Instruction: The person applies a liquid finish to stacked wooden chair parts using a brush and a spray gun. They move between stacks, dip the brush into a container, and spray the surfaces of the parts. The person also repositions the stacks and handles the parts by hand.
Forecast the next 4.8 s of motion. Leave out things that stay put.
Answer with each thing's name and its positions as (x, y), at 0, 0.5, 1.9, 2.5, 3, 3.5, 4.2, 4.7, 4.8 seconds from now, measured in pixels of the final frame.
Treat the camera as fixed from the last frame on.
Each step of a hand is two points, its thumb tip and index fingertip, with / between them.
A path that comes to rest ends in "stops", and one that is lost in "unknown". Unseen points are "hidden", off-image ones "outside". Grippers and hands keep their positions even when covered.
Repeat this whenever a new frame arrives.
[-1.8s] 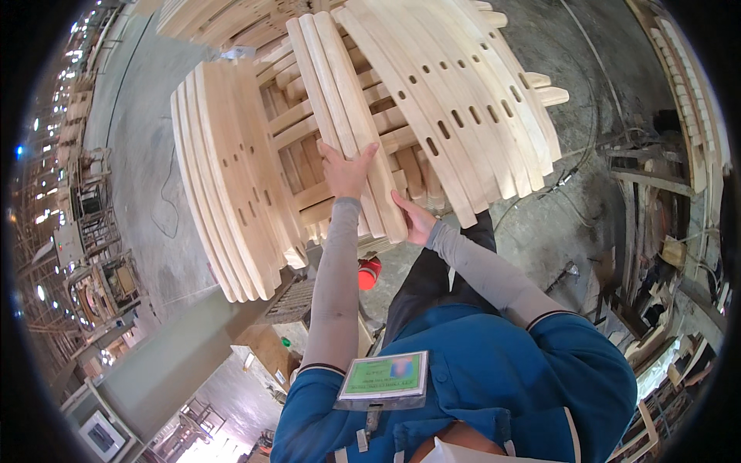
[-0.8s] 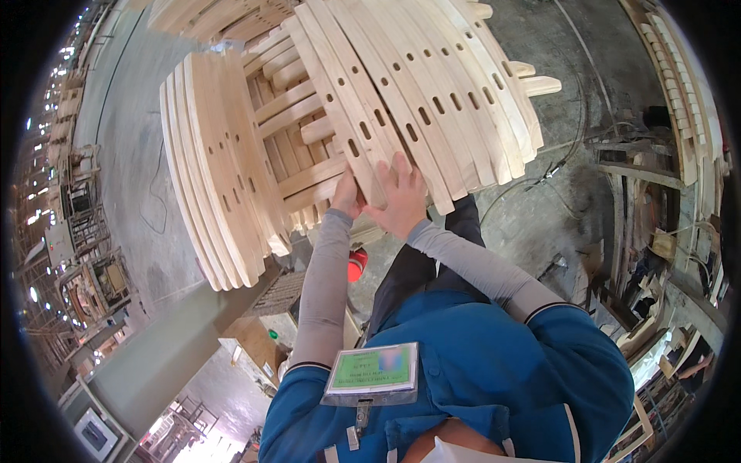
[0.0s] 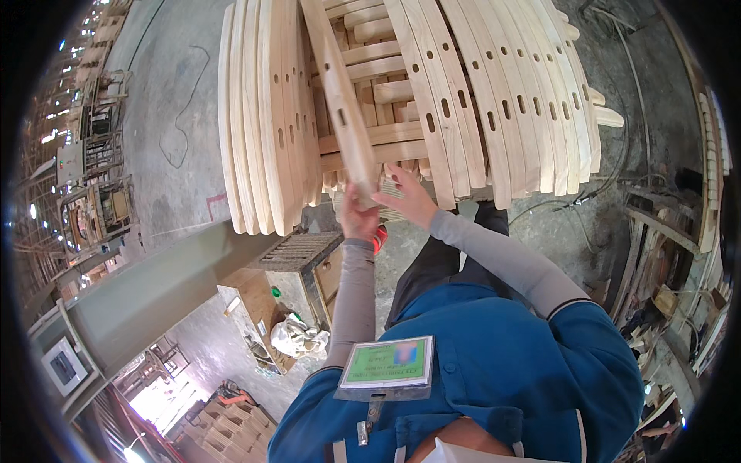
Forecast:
curved slotted wooden slat: (343, 93) (391, 91) (389, 71) stops
curved slotted wooden slat: (333, 95) (339, 92) (353, 145) (344, 162) (356, 151) (347, 144) (352, 86) (389, 77) (392, 77)
left hand: (342, 186)/(348, 174) (358, 172)/(375, 166) (363, 247)/(365, 247) (373, 264)/(358, 262) (369, 252)/(357, 245) (361, 237)/(373, 234) (364, 199)/(355, 178) (424, 167)/(413, 155) (423, 169)/(406, 157)
right hand: (380, 196)/(386, 175) (400, 180)/(413, 170) (446, 228)/(441, 224) (452, 245)/(448, 239) (464, 236)/(460, 231) (473, 230)/(469, 225) (491, 222)/(490, 218) (523, 228)/(522, 225) (529, 229)/(527, 225)

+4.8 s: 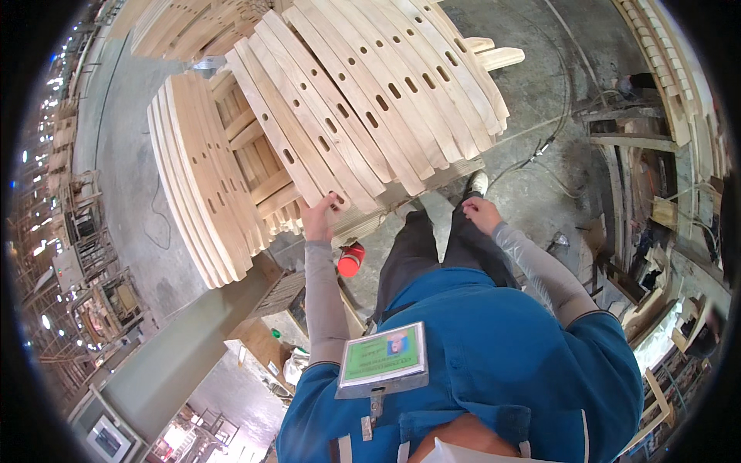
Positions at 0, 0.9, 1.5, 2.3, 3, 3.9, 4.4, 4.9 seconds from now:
curved slotted wooden slat: (272, 131) (292, 107) (292, 107) (292, 107) (292, 107) (292, 107) (278, 152) (279, 155)
metal spray gun with long nozzle: (541, 150) (541, 150) (541, 150) (541, 150) (533, 146) (576, 160) (421, 219) (398, 204)
left hand: (331, 195)/(317, 189) (316, 166)/(306, 157) (311, 138)/(309, 139) (395, 66)/(374, 69) unknown
right hand: (465, 209)/(464, 206) (491, 219)/(491, 221) (506, 244)/(504, 245) (554, 156)/(551, 158) (542, 136)/(535, 127) (618, 185)/(615, 189) (450, 240)/(464, 242) (418, 225)/(438, 226)

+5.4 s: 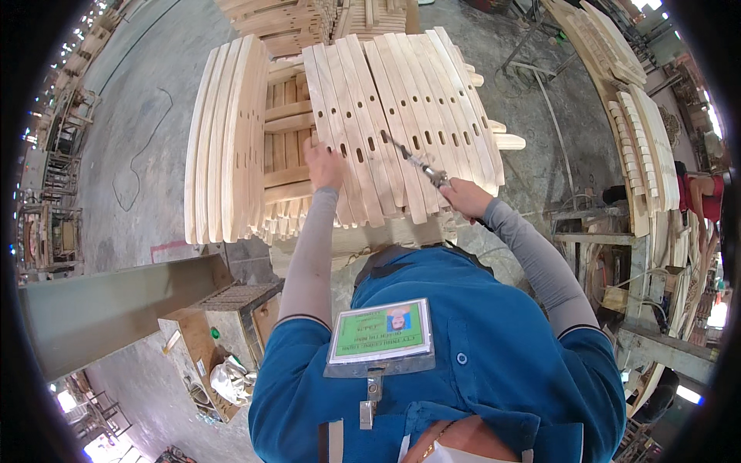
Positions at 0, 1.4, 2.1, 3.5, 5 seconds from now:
metal spray gun with long nozzle: (428, 172) (521, 172) (534, 133) (542, 111) (325, 173)
left hand: (338, 150)/(329, 144) (445, 149)/(434, 124) (465, 144)/(449, 124) (451, 156)/(438, 133) (243, 185)/(213, 160)
right hand: (440, 189)/(450, 198) (534, 193)/(536, 205) (539, 135)/(548, 146) (545, 124)/(553, 132) (335, 172)/(338, 188)

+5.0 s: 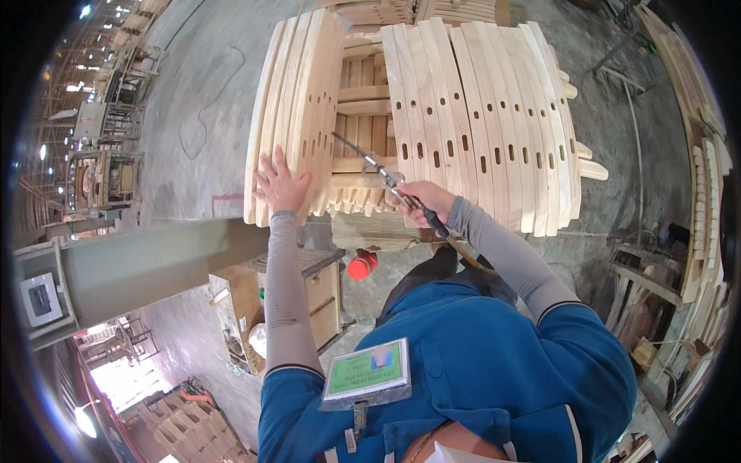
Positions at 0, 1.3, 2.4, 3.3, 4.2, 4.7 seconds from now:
metal spray gun with long nozzle: (390, 182) (401, 201) (327, 129) (369, 136) (366, 113) (488, 97)
wide bunch of curved slotted wooden slats: (321, 127) (321, 127) (312, 131) (347, 129) (335, 129) (427, 109)
right hand: (400, 184)/(400, 202) (419, 207)/(423, 224) (326, 169)/(339, 175) (364, 164)/(376, 173) (351, 130)/(347, 137) (477, 119)/(471, 118)

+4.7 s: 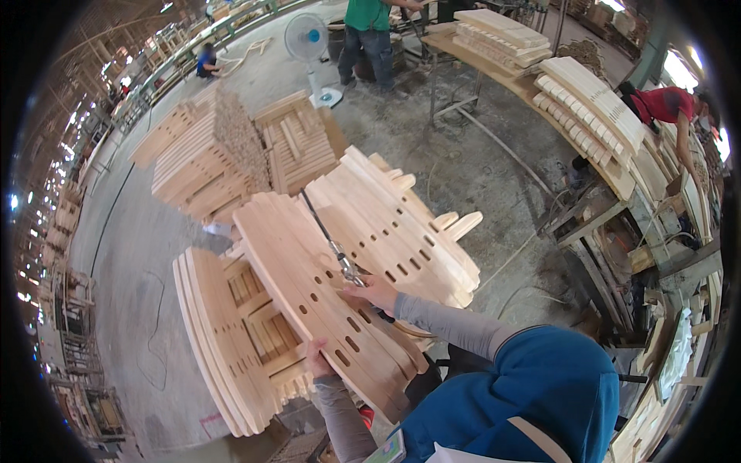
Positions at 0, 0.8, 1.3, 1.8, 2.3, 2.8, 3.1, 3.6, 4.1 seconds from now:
metal spray gun with long nozzle: (346, 265) (446, 196) (492, 259) (327, 400) (322, 391) (314, 381) (296, 374) (283, 362) (330, 386)
wide bunch of curved slotted wooden slats: (318, 295) (409, 244) stops
left hand: (322, 340)/(326, 325) (399, 267)/(394, 267) (342, 358)/(316, 358) (262, 396)/(225, 389) (260, 395)/(225, 387) (258, 391)/(222, 384) unknown
right hand: (347, 289)/(346, 288) (449, 225)/(448, 228) (503, 276)/(504, 264) (341, 399)/(352, 410) (328, 390)/(336, 403) (314, 379)/(322, 392) (302, 374)/(310, 388) (293, 359)/(301, 373) (341, 379)/(355, 388)

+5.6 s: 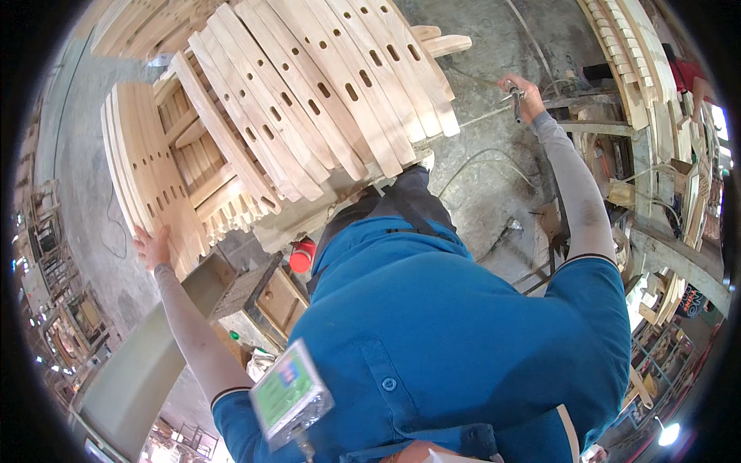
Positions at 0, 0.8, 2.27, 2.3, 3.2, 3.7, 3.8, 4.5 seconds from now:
metal spray gun with long nozzle: (516, 98) (546, 122) (543, 132) (542, 132) (517, 144) (518, 153) (512, 148) (485, 128)
curved slotted wooden slat: (221, 133) (221, 133) (222, 116) (221, 119) (222, 121) (215, 117) stops
right hand: (505, 93)/(498, 80) (537, 137)/(554, 132) (532, 149)/(533, 152) (531, 149)/(531, 152) (511, 163)/(518, 167) (512, 170)/(520, 173) (508, 166)/(519, 166) (482, 142)/(496, 143)

